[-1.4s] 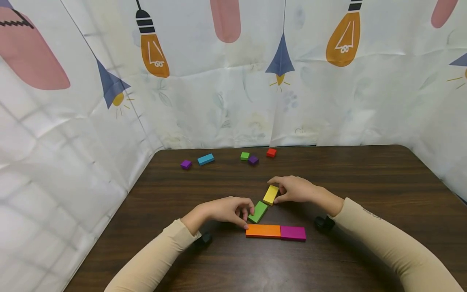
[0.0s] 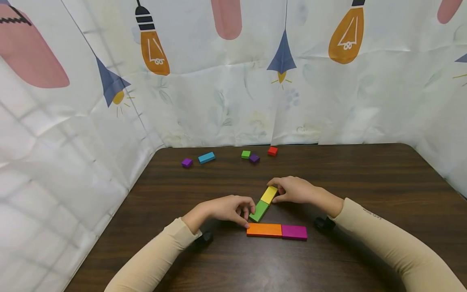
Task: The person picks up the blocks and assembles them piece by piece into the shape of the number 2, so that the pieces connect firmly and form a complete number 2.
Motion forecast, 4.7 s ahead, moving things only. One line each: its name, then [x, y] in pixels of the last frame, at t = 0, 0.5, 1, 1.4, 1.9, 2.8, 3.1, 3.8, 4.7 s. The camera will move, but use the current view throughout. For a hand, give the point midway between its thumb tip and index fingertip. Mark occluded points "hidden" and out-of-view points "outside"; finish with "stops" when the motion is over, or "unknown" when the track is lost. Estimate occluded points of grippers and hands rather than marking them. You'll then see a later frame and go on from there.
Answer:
right hand: [264, 196] [265, 195] [269, 185] [268, 171] [265, 156] [268, 150] [268, 150] [269, 151] [274, 154]

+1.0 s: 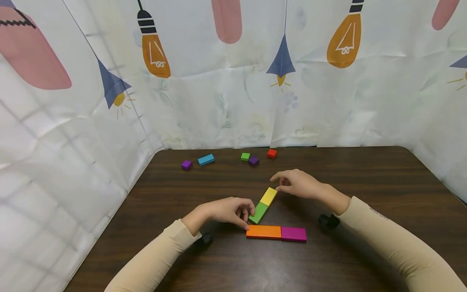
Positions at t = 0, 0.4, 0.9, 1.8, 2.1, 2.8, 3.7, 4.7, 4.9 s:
small red block: [272, 153] [272, 153] [272, 153] [271, 152] [272, 152] [272, 152] [277, 154] [280, 164] [280, 165]
right hand: [268, 187] [267, 173] [264, 157] [267, 152] [267, 152] [268, 153] [273, 156] [276, 165] [276, 167]

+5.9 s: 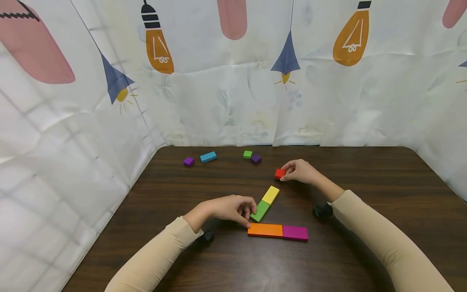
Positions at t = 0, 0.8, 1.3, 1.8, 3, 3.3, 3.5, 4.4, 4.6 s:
small red block: [280, 174] [278, 179] [278, 181] stops
right hand: [275, 176] [273, 182] [274, 184] [274, 185] [274, 185] [274, 186] [274, 186] [277, 170] [276, 164]

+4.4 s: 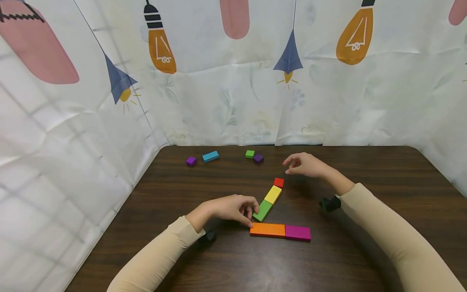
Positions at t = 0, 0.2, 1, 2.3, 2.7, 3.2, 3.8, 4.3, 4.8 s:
small dark purple block: [258, 158] [258, 158] [258, 158] [258, 159] [258, 159] [259, 160] [265, 159] [264, 164] [267, 166]
right hand: [279, 170] [278, 164] [264, 157] [253, 159] [253, 160] [255, 161] [261, 160] [260, 164] [263, 167]

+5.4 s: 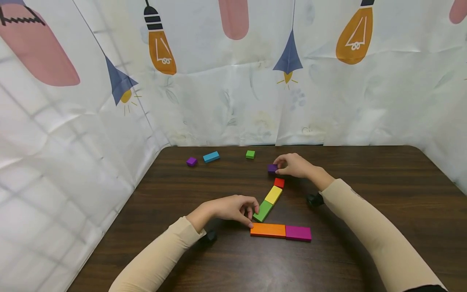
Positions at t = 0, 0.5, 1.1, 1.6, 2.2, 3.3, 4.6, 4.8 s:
left hand: [248, 223] [248, 223] [248, 223] [248, 223] [248, 223] [248, 223] [223, 167] [224, 161]
right hand: [269, 169] [274, 170] [277, 174] [277, 175] [276, 175] [279, 173] [284, 202] [281, 210]

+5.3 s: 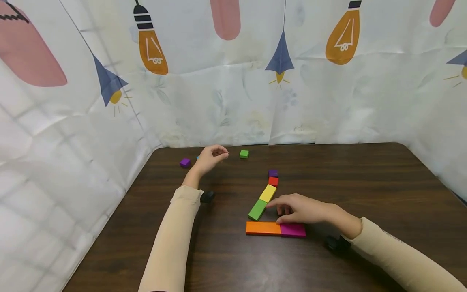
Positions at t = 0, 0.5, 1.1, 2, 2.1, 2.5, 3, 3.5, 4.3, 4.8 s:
small green square block: [244, 153] [244, 153] [244, 153] [245, 154] [245, 154] [245, 155] [246, 154] [250, 158] [257, 161] [260, 162]
left hand: [220, 155] [226, 153] [232, 154] [237, 153] [237, 154] [236, 155] [237, 156] [242, 159] [249, 162] [253, 164]

